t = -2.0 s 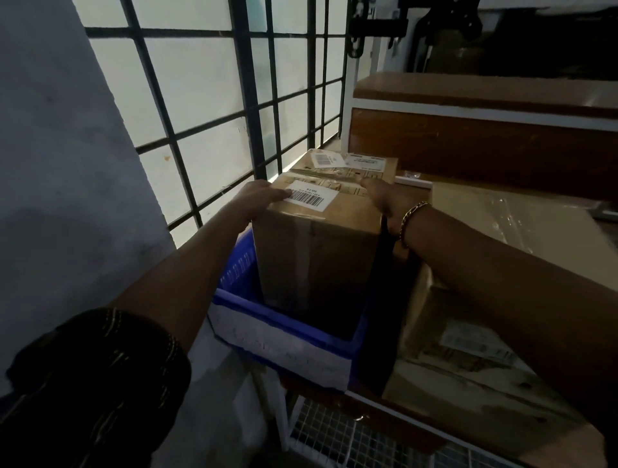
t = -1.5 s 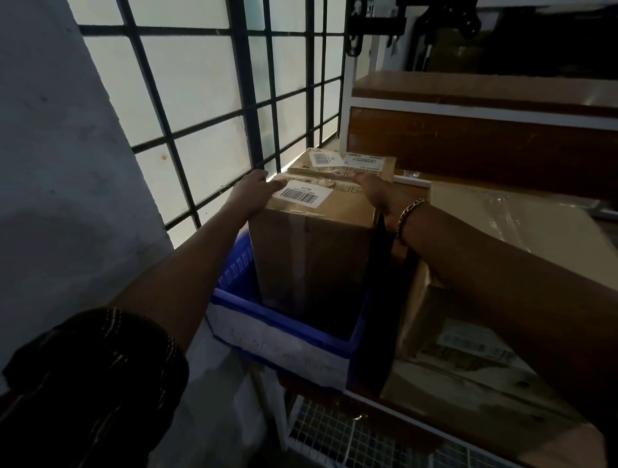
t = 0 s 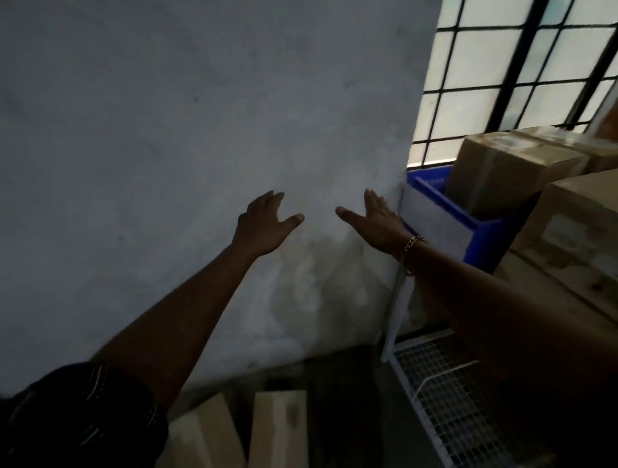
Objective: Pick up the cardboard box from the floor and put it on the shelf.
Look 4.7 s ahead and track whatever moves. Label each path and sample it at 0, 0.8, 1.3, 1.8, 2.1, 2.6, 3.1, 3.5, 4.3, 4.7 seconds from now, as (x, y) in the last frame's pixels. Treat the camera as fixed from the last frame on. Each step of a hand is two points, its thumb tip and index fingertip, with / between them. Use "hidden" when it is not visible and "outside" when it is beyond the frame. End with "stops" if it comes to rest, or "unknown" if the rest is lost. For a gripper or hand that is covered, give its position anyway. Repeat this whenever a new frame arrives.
PICO cardboard box with heart-shaped patch: (280, 429) (280, 429) (280, 429) (279, 434) (280, 432) (258, 395) (216, 317) (207, 291) (191, 320) (209, 309)
left hand: (297, 216)/(274, 193) (222, 412)/(208, 411) (250, 443)/(241, 445) (263, 455)/(252, 461) (253, 450)/(252, 450) (215, 407)/(215, 414) (199, 321)/(196, 315) (186, 295)/(157, 282) (104, 263)/(146, 298) (188, 307)/(174, 306)
right hand: (334, 210)/(363, 192) (263, 406)/(287, 396) (286, 434)/(296, 427) (298, 453)/(309, 450) (306, 463)/(310, 449) (298, 396)/(303, 389) (252, 310)/(242, 318) (211, 292)/(232, 282) (219, 284)/(220, 284) (216, 298)/(232, 288)

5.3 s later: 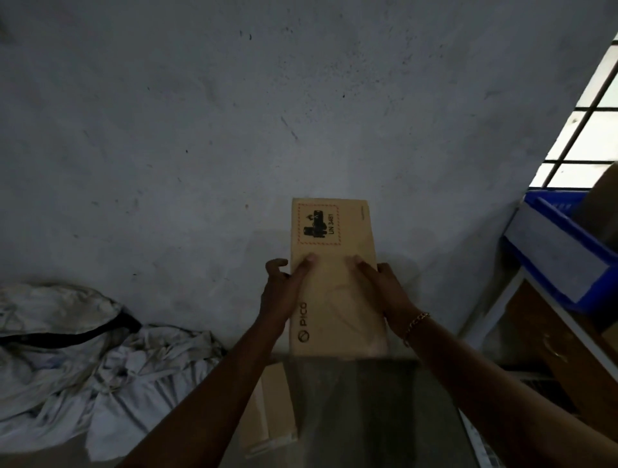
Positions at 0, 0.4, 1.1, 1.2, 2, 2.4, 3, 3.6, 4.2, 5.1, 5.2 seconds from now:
PICO cardboard box with heart-shaped patch: (335, 278) (338, 310) (331, 302) (331, 291) (328, 290) (323, 295) (317, 291) (313, 289) (306, 280) (304, 252) (306, 252)
left hand: (311, 258)/(291, 267) (328, 270)/(308, 269) (311, 284)/(303, 286) (318, 281)/(301, 283) (301, 287)/(300, 285) (323, 296)/(297, 288) (299, 250)/(277, 260) (261, 228)/(271, 256) (308, 268)/(284, 263) (260, 276)/(265, 269) (249, 263)/(253, 261)
right hand: (357, 260)/(363, 268) (341, 269)/(354, 268) (354, 262)/(350, 274) (341, 269)/(349, 272) (345, 265)/(345, 274) (336, 290)/(345, 283) (322, 246)/(336, 252) (327, 260)/(329, 249) (315, 263)/(331, 262) (347, 253)/(349, 271) (346, 255)/(351, 269)

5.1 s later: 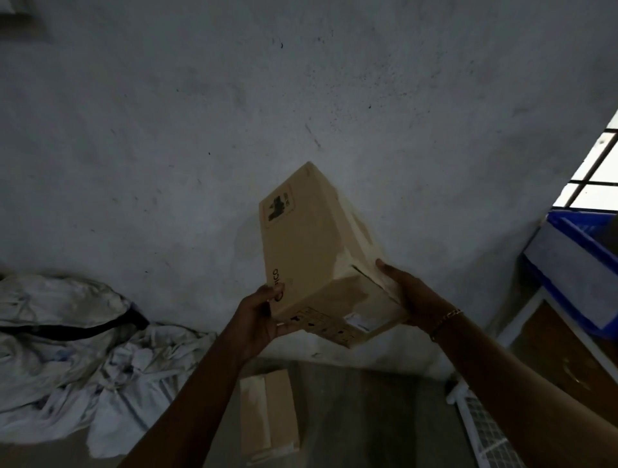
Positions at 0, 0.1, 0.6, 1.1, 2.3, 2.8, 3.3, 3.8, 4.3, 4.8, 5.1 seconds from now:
PICO cardboard box with heart-shaped patch: (326, 261) (328, 260) (333, 259) (334, 268) (337, 289) (335, 270) (334, 265) (335, 272) (338, 272) (340, 280) (346, 293)
left hand: (283, 283)/(286, 276) (272, 268)/(274, 267) (310, 280)/(278, 264) (316, 295)/(279, 279) (287, 261)/(281, 267) (311, 261)/(279, 244) (288, 265)/(282, 251) (314, 283)/(278, 267) (310, 238)/(280, 238) (301, 238)/(281, 233) (294, 240)/(294, 251)
right hand: (372, 265)/(371, 282) (370, 266)/(374, 280) (352, 271)/(375, 255) (360, 282)/(386, 260) (397, 243)/(382, 257) (363, 263)/(369, 253) (390, 248)/(379, 245) (361, 275)/(377, 265) (370, 236)/(388, 240) (381, 246)/(384, 249) (403, 242)/(395, 256)

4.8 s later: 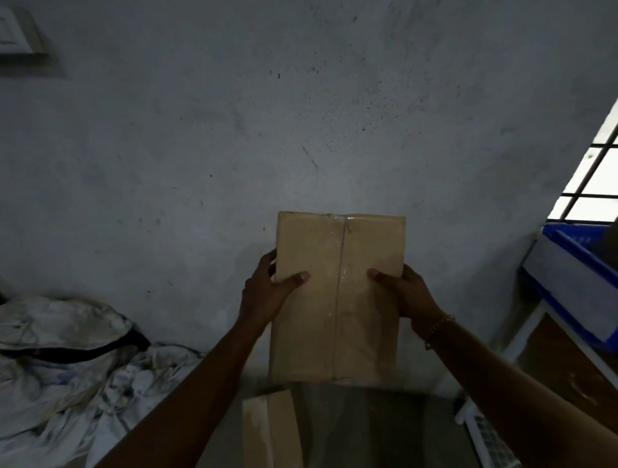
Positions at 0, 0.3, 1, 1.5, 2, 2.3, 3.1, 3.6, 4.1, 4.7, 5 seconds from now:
PICO cardboard box with heart-shaped patch: (338, 297) (344, 310) (382, 335) (488, 359) (571, 375) (588, 383) outside outside outside outside outside
left hand: (298, 257)/(279, 253) (292, 260)/(293, 270) (317, 292)/(331, 304) (410, 302)/(427, 314) (479, 314)/(495, 330) (501, 321)/(524, 345) outside outside outside outside outside
right hand: (377, 263)/(380, 266) (397, 258)/(392, 272) (446, 292)/(416, 308) (572, 334)/(530, 331) outside outside outside outside outside unknown

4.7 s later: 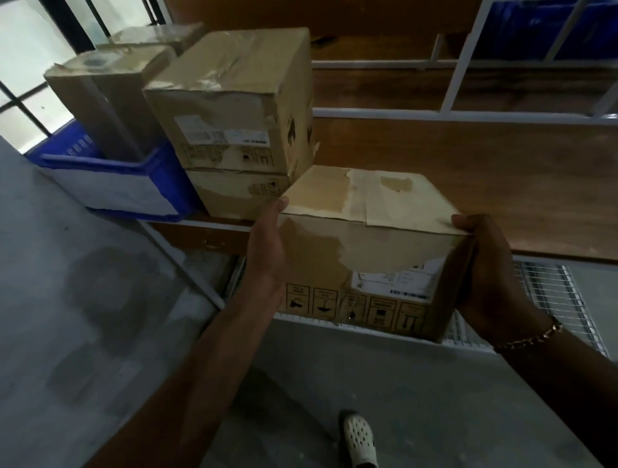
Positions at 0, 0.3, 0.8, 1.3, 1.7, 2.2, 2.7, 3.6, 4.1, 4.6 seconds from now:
PICO cardboard box with heart-shaped patch: (369, 249) (372, 209) (364, 166) (363, 158) (360, 161) (357, 163) (350, 160) hidden hidden hidden
left hand: (289, 203)/(306, 206) (292, 174)/(305, 178) (305, 169)/(309, 173) (310, 168)/(303, 168) (307, 172)/(294, 174) (304, 188)/(307, 190) (258, 231)/(252, 226) outside outside outside
right hand: (458, 219)/(430, 226) (451, 189)/(425, 195) (414, 170)/(405, 177) (408, 178)/(404, 175) (405, 180)/(403, 178) (400, 177)/(400, 173) (345, 192)/(357, 159) outside outside outside

